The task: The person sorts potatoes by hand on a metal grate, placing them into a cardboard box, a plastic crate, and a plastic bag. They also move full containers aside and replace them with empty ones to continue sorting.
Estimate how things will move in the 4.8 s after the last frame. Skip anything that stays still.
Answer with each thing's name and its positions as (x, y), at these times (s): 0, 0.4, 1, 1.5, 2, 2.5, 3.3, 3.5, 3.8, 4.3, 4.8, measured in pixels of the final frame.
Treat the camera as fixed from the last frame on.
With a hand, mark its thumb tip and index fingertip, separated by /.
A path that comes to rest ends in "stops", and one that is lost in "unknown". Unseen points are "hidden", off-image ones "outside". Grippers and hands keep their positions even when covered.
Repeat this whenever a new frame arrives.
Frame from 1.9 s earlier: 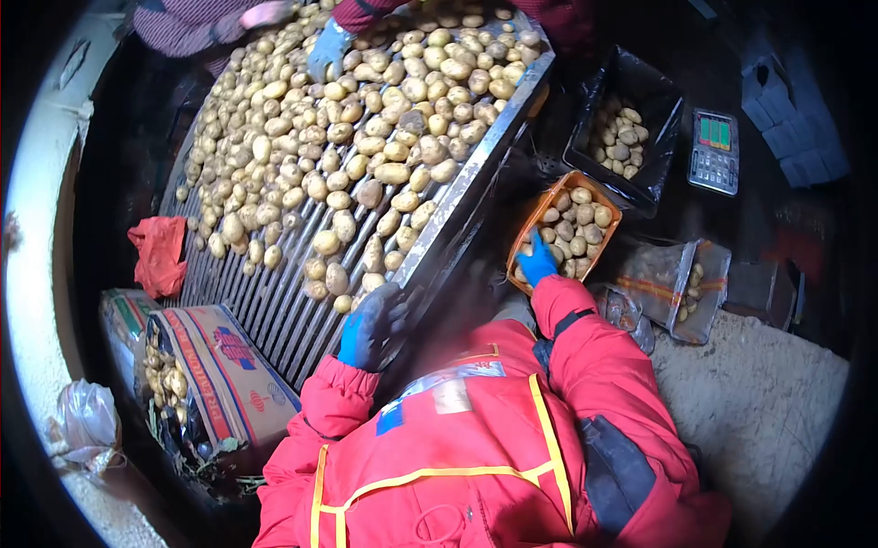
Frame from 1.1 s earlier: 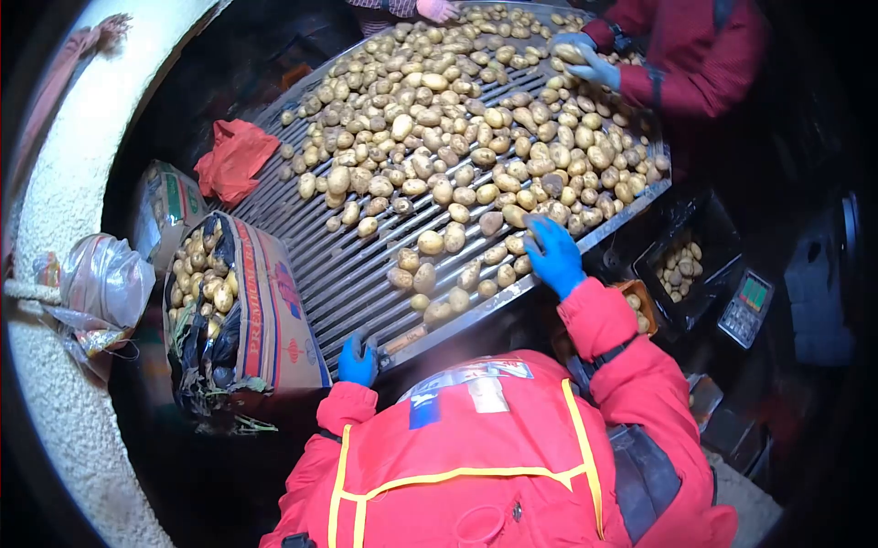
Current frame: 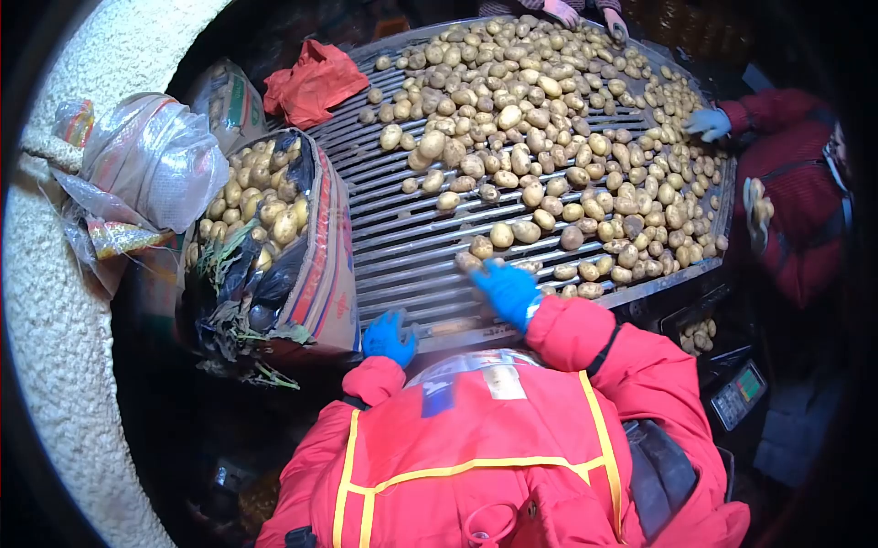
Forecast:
handful of yellow potatoes: hidden hidden hidden (532, 261) (609, 421) hidden hidden hidden hidden hidden hidden
right hand: (489, 291)/(479, 275) (493, 291)/(488, 284) (512, 285)/(509, 272) (532, 286)/(536, 263) (621, 418)/(620, 417) (609, 403)/(604, 402) (567, 302)/(577, 289) (569, 289)/(580, 270) (571, 284)/(582, 267) (574, 280)/(582, 266) (592, 178)/(576, 176)

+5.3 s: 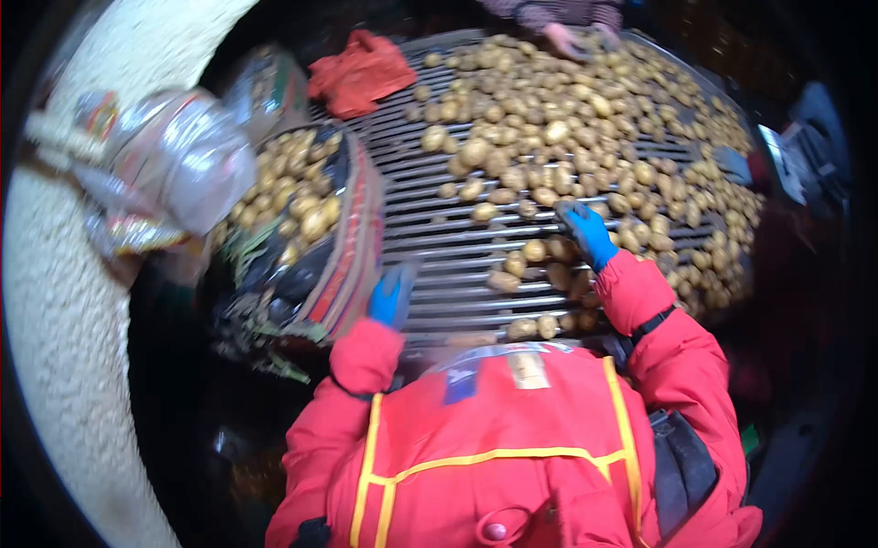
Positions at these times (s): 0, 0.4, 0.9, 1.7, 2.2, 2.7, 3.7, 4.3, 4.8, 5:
pair of large potatoes: hidden hidden hidden hidden hidden hidden (487, 173) (475, 213) (553, 241) (629, 218)
left hand: (408, 272)/(416, 268) (314, 219)/(344, 187) (326, 264)/(311, 241) (332, 254)/(313, 234) (329, 259)/(313, 237) (332, 255)/(315, 236) (331, 253)/(314, 234) (329, 254)/(312, 234) (484, 224)/(475, 204) (474, 195)/(451, 178)
right hand: (557, 212)/(549, 211) (502, 301)/(487, 277) (580, 223)/(590, 220) (479, 186)/(476, 159) (495, 197)/(495, 180) (523, 236)/(510, 200) (489, 185)/(480, 177) (478, 227)/(478, 211) (557, 261)/(545, 238) (628, 237)/(611, 224)

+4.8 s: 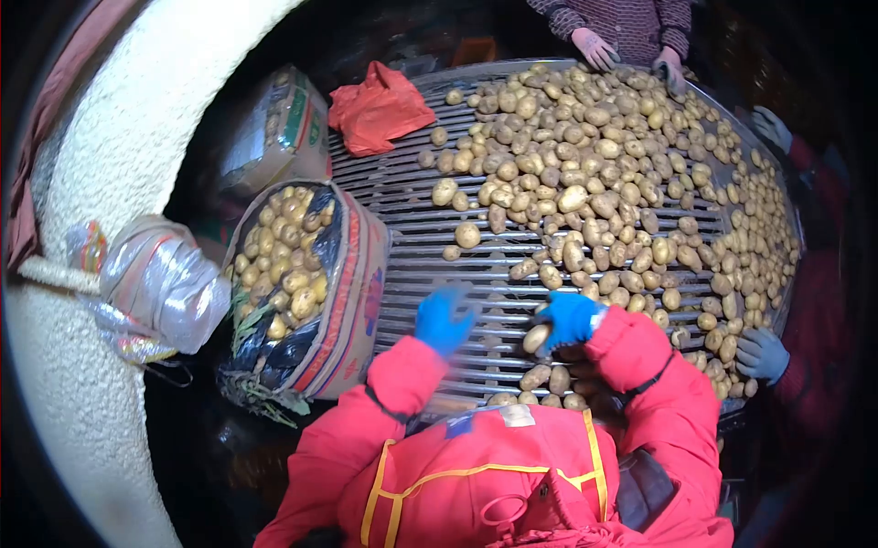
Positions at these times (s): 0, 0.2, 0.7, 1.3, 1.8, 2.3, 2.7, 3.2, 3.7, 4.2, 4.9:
pair of large potatoes: (538, 338) (619, 333) (640, 320) (606, 412) (611, 517) (607, 472) (607, 472) hidden hidden hidden hidden
round yellow potato: (468, 236) (468, 236) (492, 246) hidden hidden hidden hidden hidden hidden hidden hidden
pair of pale potatoes: hidden hidden hidden hidden hidden hidden hidden hidden hidden (648, 368) (637, 436)
left hand: (473, 309)/(466, 287) (475, 264)/(454, 242) (507, 257)/(489, 240) (596, 439)/(627, 399) (587, 471)/(619, 452) (557, 441)/(580, 408) (519, 405)/(536, 376) (462, 393)/(468, 368) (414, 397)/(413, 378) stops
right hand: (542, 354)/(537, 324) (617, 347)/(606, 324) (660, 306)/(624, 295) (622, 388)/(603, 372) (624, 512)/(621, 496) (576, 478)/(590, 480) (568, 488)/(582, 483) (591, 456)/(605, 451) (650, 427)/(658, 426) (642, 373)/(656, 350) (657, 429)/(644, 413)

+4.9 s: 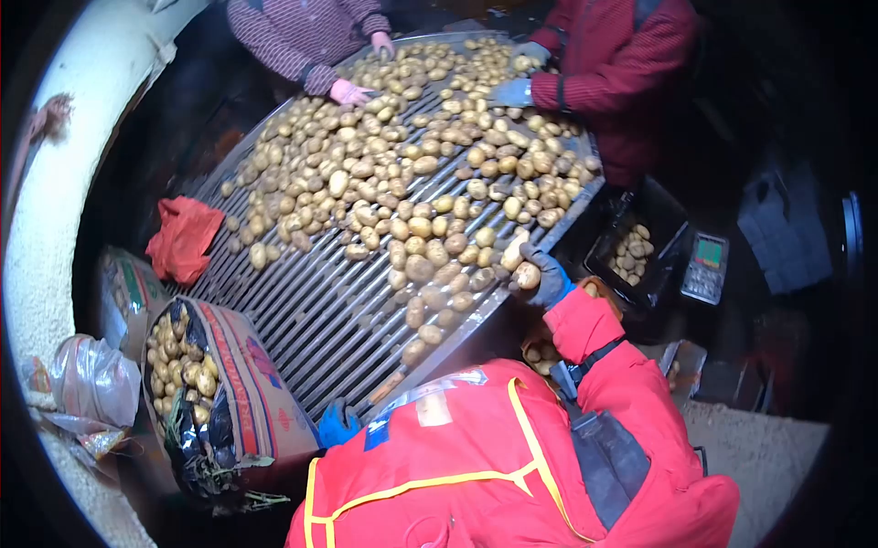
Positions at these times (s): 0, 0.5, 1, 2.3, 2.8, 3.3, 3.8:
pair of pale potatoes: (520, 264) (665, 386) hidden hidden hidden hidden hidden
handful of yellow potatoes: hidden hidden hidden hidden hidden (424, 222) (374, 286)
right hand: (526, 244)/(505, 247) (669, 384)/(663, 382) (547, 306)/(546, 293) (477, 214)/(472, 198) (412, 246)/(412, 225) (417, 231)/(420, 217) (360, 282)/(362, 279)

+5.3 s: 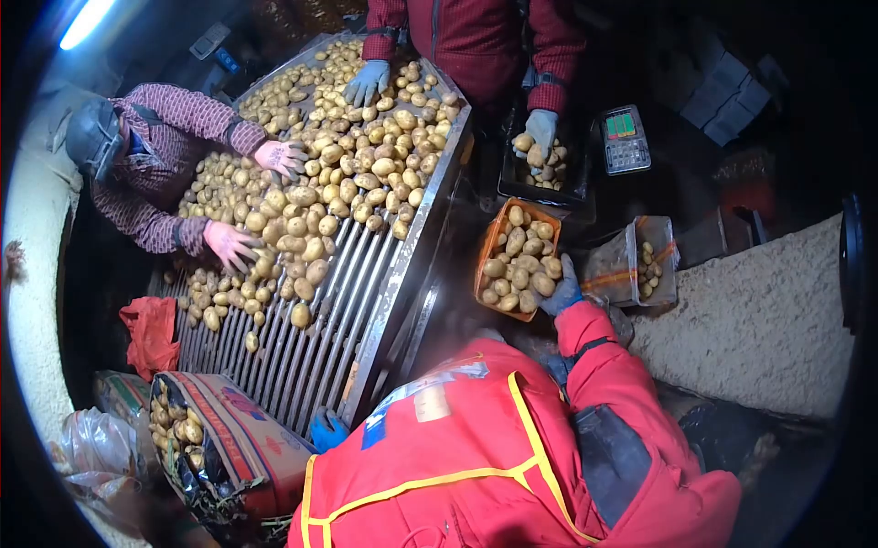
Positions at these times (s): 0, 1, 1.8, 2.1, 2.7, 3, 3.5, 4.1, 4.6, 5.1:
handful of yellow potatoes: (545, 278) (617, 293) hidden hidden hidden hidden hidden hidden hidden hidden
right hand: (564, 257)/(548, 259) (624, 283)/(619, 284) (391, 226)/(391, 202) (301, 295)/(286, 270) (307, 265)/(307, 255) (278, 263)/(281, 258) (277, 260)/(283, 250) (295, 263)/(298, 261) (335, 269)/(320, 261) (305, 249)/(306, 244)

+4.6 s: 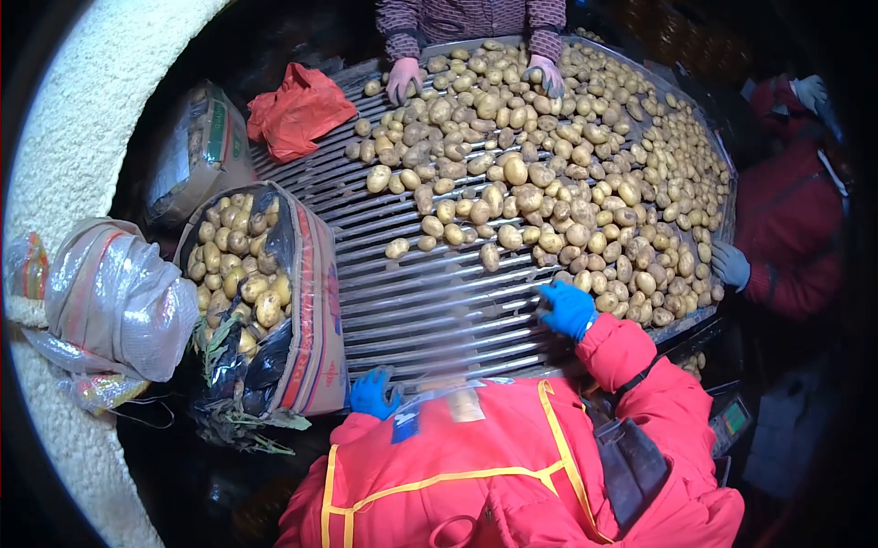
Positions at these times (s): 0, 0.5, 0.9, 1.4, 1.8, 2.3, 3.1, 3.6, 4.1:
small brownish potato: hidden hidden (527, 271) (519, 327) (552, 257) hidden hidden hidden hidden
right hand: (541, 309)/(538, 287) (533, 252)/(535, 247) (521, 282)/(518, 265) (519, 301)/(498, 301) (552, 240)/(547, 225) (573, 193)/(570, 183) (491, 213)/(475, 194) (515, 257)/(511, 249) (453, 233)/(455, 233)

